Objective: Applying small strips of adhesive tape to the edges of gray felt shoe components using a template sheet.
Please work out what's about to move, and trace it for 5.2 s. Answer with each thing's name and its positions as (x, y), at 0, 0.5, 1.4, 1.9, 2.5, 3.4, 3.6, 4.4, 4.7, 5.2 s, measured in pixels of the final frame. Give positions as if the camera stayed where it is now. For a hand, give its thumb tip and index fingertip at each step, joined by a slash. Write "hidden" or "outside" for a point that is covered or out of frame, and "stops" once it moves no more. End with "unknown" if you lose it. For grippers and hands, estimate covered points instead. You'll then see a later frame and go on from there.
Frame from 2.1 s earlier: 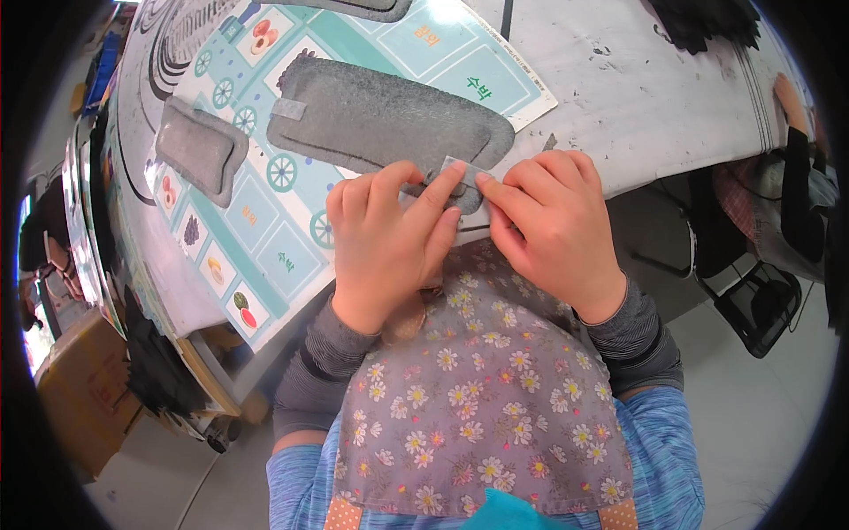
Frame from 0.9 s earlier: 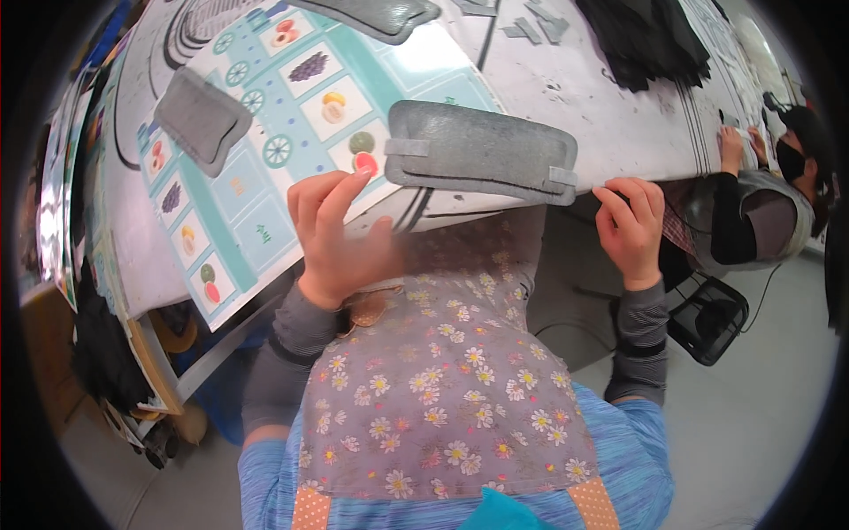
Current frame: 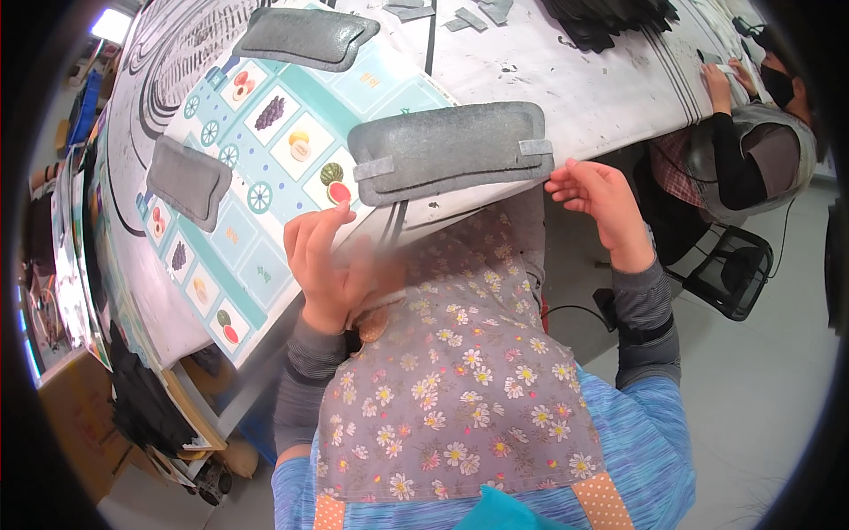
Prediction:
gray felt pad: (451, 151) (518, 136) (584, 103) (660, 78) (646, 71) stops
gray felt pad: (305, 38) (305, 38) (305, 38) (305, 38) (305, 38) (308, 67) (294, 141) (305, 212) (271, 226) (264, 239)
gray felt pad: (188, 182) (188, 182) (188, 182) (188, 182) (188, 182) (177, 179) (159, 175) (184, 133) (198, 104) (158, 146)
laminated fruit train sheet: (276, 185) (276, 185) (276, 185) (276, 185) (276, 185) (255, 185) (214, 218) (213, 214) (205, 184) (202, 200)
small gray tape strip: (535, 147) (593, 109) (641, 73) hidden hidden hidden hidden hidden hidden hidden
small gray tape strip: hidden hidden hidden hidden hidden hidden (434, 12) (453, 13) (448, 39) (401, 122)
small gray tape strip: hidden hidden hidden hidden hidden hidden hidden hidden (423, 52) (341, 183)
left hand: (356, 236)/(343, 203) (355, 234)/(350, 204) (363, 235)/(365, 212) (368, 232)/(372, 214) (382, 250)/(389, 240) (210, 345)/(210, 326) (162, 350)/(159, 347) (205, 365)/(190, 343) (152, 317)/(133, 307) (338, 201)/(343, 185)
right hand: (574, 156)/(560, 180) (609, 114)/(618, 132) (649, 64)/(638, 64) (705, 71)/(705, 70) (456, 36)/(472, 27) (441, 15)/(435, 7) (451, 12)/(445, 4) (463, 19)/(458, 18) (436, 46)/(425, 49) (386, 138)/(376, 132)

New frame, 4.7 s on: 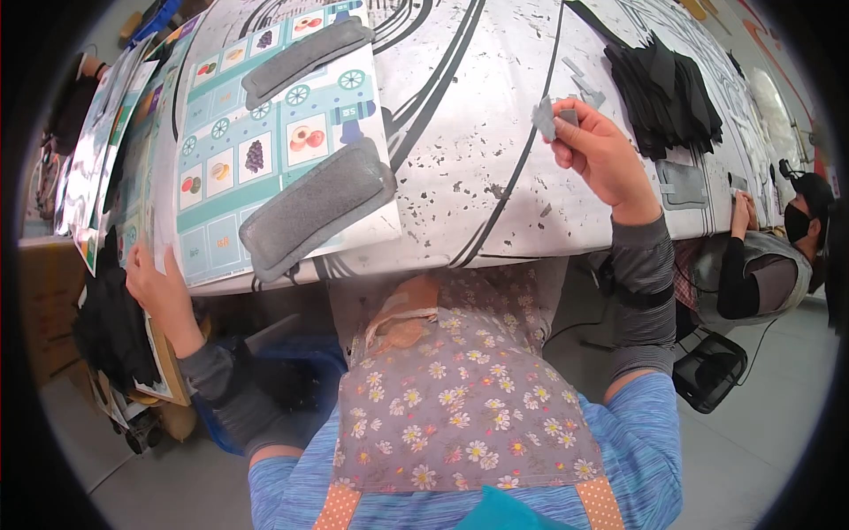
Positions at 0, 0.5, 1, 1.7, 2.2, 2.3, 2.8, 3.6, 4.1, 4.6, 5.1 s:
gray felt pad: (306, 61) (290, 75) (290, 75) hidden hidden hidden hidden hidden hidden hidden hidden
small gray tape strip: (566, 118) (511, 167) (545, 117) (371, 149) (369, 160) (369, 161) (374, 163) hidden hidden hidden (385, 158)
small gray tape strip: (544, 119) (450, 196) (407, 241) (385, 229) hidden hidden hidden (247, 241) (263, 239) stops
left hand: (171, 240)/(154, 221) (444, 209)/(448, 197) (400, 251)/(401, 236) (371, 231)/(365, 230) (373, 203)/(366, 208) (377, 202)/(368, 206) (377, 190)/(370, 189) (219, 284)/(221, 272) (241, 282)/(248, 270) (253, 277)/(255, 268) (270, 261)/(265, 248)
right hand: (556, 119)/(546, 117) (495, 174)/(486, 165) (528, 131)/(523, 101) (384, 136)/(384, 136) (384, 150)/(387, 149) (384, 151)/(387, 150) (392, 150)/(403, 123) (253, 227)/(256, 218) (259, 227)/(268, 217) (262, 226)/(271, 221) (271, 223)/(265, 204)

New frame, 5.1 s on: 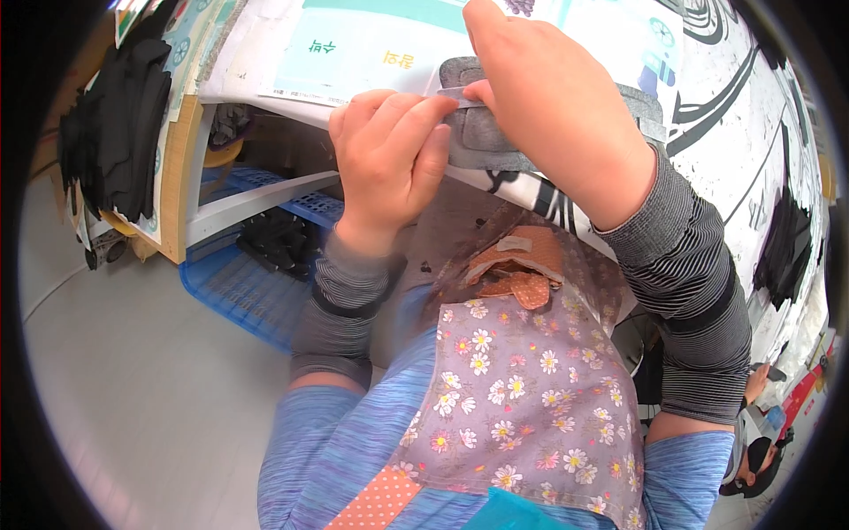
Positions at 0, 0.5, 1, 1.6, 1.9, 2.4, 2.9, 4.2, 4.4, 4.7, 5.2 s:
gray felt pad: (511, 135) (511, 135) (511, 135) (551, 115) (550, 116) (557, 113) (685, 119) (757, 311) stops
gray felt pad: hidden hidden hidden hidden hidden hidden hidden outside outside outside (564, 62)
laminated fruit train sheet: (444, 24) (444, 24) (444, 24) (444, 24) (444, 24) (444, 24) (444, 24) (444, 24) outside outside outside
small gray tape strip: (650, 130) (650, 130) (634, 122) (645, 121) (643, 124) (645, 118) hidden hidden hidden hidden hidden
small gray tape strip: (459, 97) (471, 98) (461, 90) (461, 90) (464, 90) (466, 90) (599, 54) hidden hidden hidden hidden
small gray tape strip: (699, 231) (699, 231) (699, 231) (699, 231) (699, 231) (699, 231) (699, 231) (699, 231) (699, 231) (701, 232) (717, 252)
left hand: (443, 128)/(447, 105) (475, 144)/(485, 100) (475, 148)/(477, 92) (478, 142)/(472, 93) (479, 143)/(473, 94) (481, 141)/(472, 94) (451, 108)/(428, 59) (515, 163)/(517, 116) (611, 191)/(629, 129) (591, 155)/(599, 91) (331, 17)/outside
right hand: (487, 82)/(502, 56) (689, 108)/(692, 109) (648, 124)/(653, 125) (660, 126)/(664, 131) (657, 130)/(662, 134) (646, 113)/(633, 79) (766, 167)/(747, 135) (748, 324)/(753, 323) (729, 252)/(739, 248) (688, 218)/(695, 219) (705, 249)/(705, 249)

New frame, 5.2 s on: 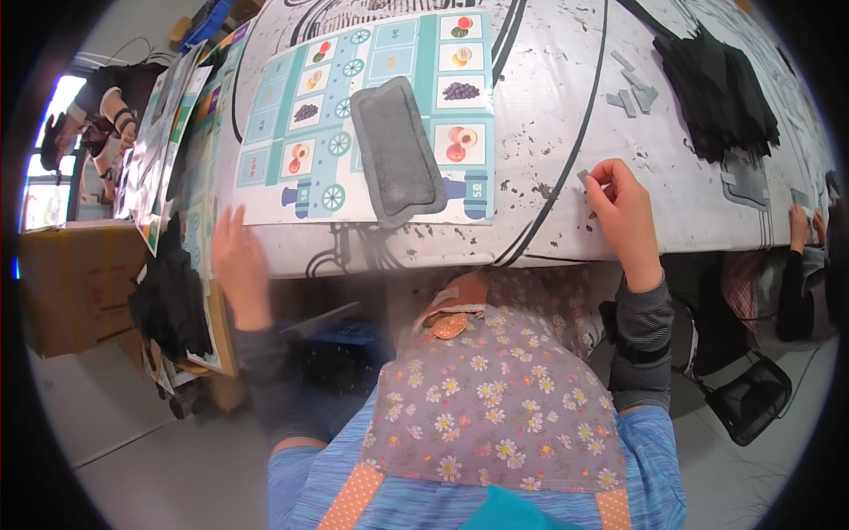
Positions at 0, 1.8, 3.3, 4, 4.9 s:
gray felt pad: (397, 150) (338, 230) stops
laminated fruit train sheet: (365, 117) (370, 185) stops
small gray tape strip: (586, 178) (372, 308) (374, 168) (379, 168) (363, 182)
small gray tape strip: hidden (372, 313) hidden hidden (313, 288)
left hand: (249, 226)/(242, 203) (386, 325)/(375, 296) (382, 230)/(366, 223) (371, 222)/(365, 217) (300, 304)/(307, 294)
right hand: (591, 183)/(595, 183) (390, 303)/(385, 293) (387, 155)/(396, 139) (392, 141)/(399, 121) (334, 290)/(320, 285)

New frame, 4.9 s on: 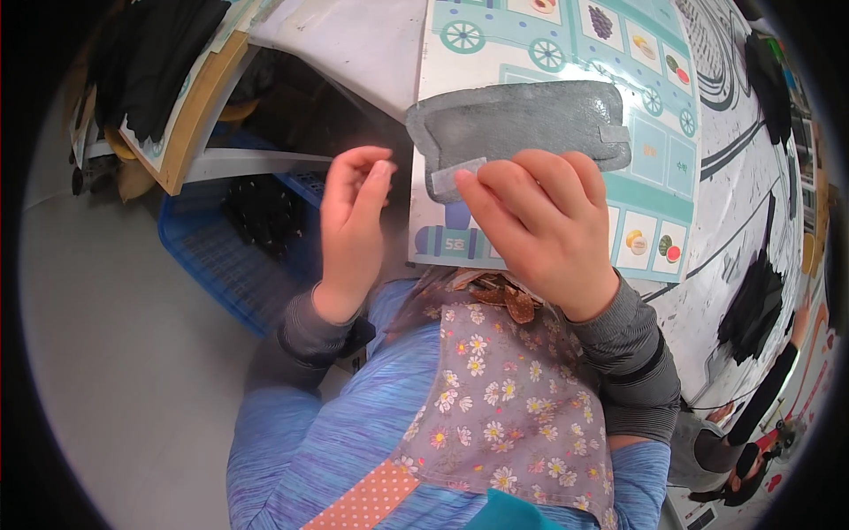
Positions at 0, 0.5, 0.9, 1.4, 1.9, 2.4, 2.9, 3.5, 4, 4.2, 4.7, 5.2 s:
gray felt pad: (517, 130) (517, 130) (517, 130) (525, 133) (527, 131) (533, 129) (560, 142) (706, 311) (712, 366) stops
laminated fruit train sheet: (557, 113) (557, 113) (557, 113) (557, 113) (557, 113) (557, 113) (562, 114) (569, 100) (566, 94) (575, 100) (618, 86) (616, 121)
small gray tape strip: (614, 134) (614, 134) (614, 134) (613, 133) (603, 130) (612, 129) (625, 167) (683, 330) hidden hidden hidden hidden
small gray tape strip: (458, 176) (438, 161) (439, 159) (457, 156) (459, 155) (460, 156) (456, 161) (626, 235) (679, 324) hidden hidden hidden
left hand: (380, 164)/(392, 154) (413, 167)/(436, 165) (427, 164)/(435, 169) (441, 154)/(445, 138) (441, 148)/(443, 132) (443, 146)/(448, 133) (403, 128)/(448, 122) (411, 145)/(426, 126) (401, 136)/(413, 123) (415, 142)/(427, 121) (400, 99)/(417, 64) unknown
right hand: (490, 206)/(485, 189) (474, 182)/(469, 170) (476, 188)/(475, 170) (633, 126)/(639, 127) (622, 134)/(623, 140) (618, 123)/(611, 107) (624, 169)/(609, 146) (684, 326)/(686, 313) (699, 373)/(710, 377) (720, 380)/(729, 393) (681, 262)/(659, 238) (670, 302)/(674, 272)

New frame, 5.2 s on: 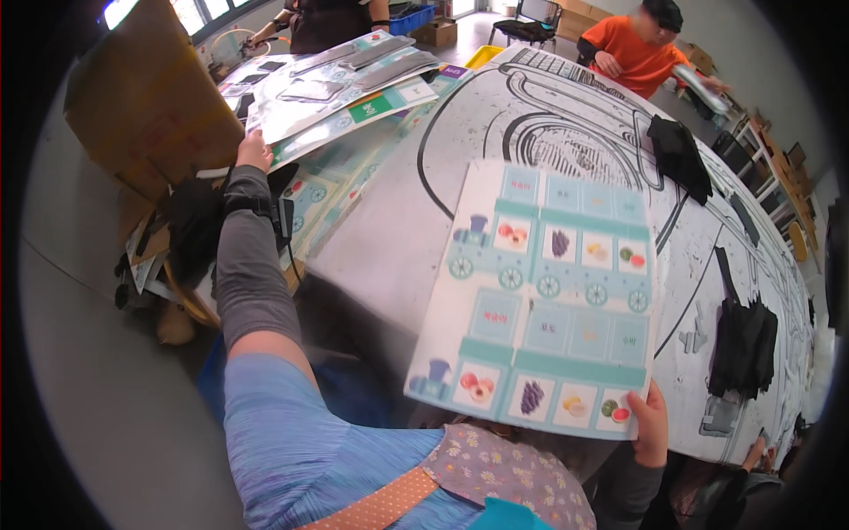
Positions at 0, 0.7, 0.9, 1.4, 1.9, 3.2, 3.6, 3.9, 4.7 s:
laminated fruit train sheet: (547, 294) (546, 225) (485, 130) (354, 77) (354, 77) hidden hidden hidden hidden
laminated fruit train sheet: (334, 86) (337, 65) (327, 37) (321, 2) (514, 132) (562, 314) stops
gray felt pad: hidden hidden hidden hidden (625, 143) (581, 377) stops
gray felt pad: hidden hidden hidden hidden (587, 82) (615, 308) stops
gray felt pad: hidden hidden hidden hidden (503, 58) (588, 230) stops
gray felt pad: (310, 90) (315, 69) (305, 43) (304, 10) (466, 128) (516, 276) stops
small gray tape strip: hidden hidden hidden hidden hidden (669, 353) (591, 435) (596, 439) (619, 401)
left hand: (258, 127)/(264, 129) (289, 109)/(285, 94) (274, 88)/(272, 74) (262, 78)/(262, 62) (372, 210)/(379, 178) (518, 368)/(525, 348) (583, 435)/(591, 426) (586, 439)/(592, 433) (596, 435)/(601, 426)
right hand: (629, 396)/(627, 374) (656, 342)/(656, 314) (612, 238)/(608, 211) (404, 141)/(402, 151) (670, 335)/(659, 328) (668, 368)/(671, 366) (595, 442)/(598, 434) (651, 419)/(656, 404) (628, 403)/(637, 411)

